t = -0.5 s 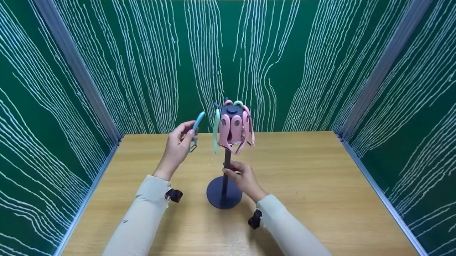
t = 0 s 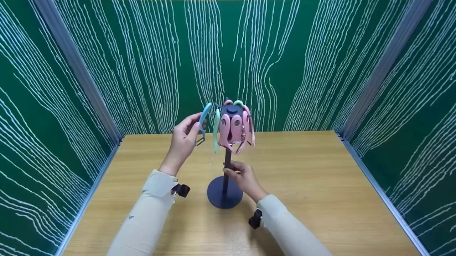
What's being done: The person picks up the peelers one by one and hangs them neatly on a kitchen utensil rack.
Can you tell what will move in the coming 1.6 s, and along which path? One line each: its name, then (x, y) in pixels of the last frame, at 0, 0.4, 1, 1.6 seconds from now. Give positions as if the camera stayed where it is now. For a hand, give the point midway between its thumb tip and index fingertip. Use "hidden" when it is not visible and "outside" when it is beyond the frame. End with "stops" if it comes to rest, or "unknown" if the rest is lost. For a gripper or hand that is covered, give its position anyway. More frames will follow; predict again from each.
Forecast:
blue peeler: (202, 123) (207, 119) (214, 123) (214, 124)
left hand: (211, 117) (215, 112) (223, 117) (212, 127)

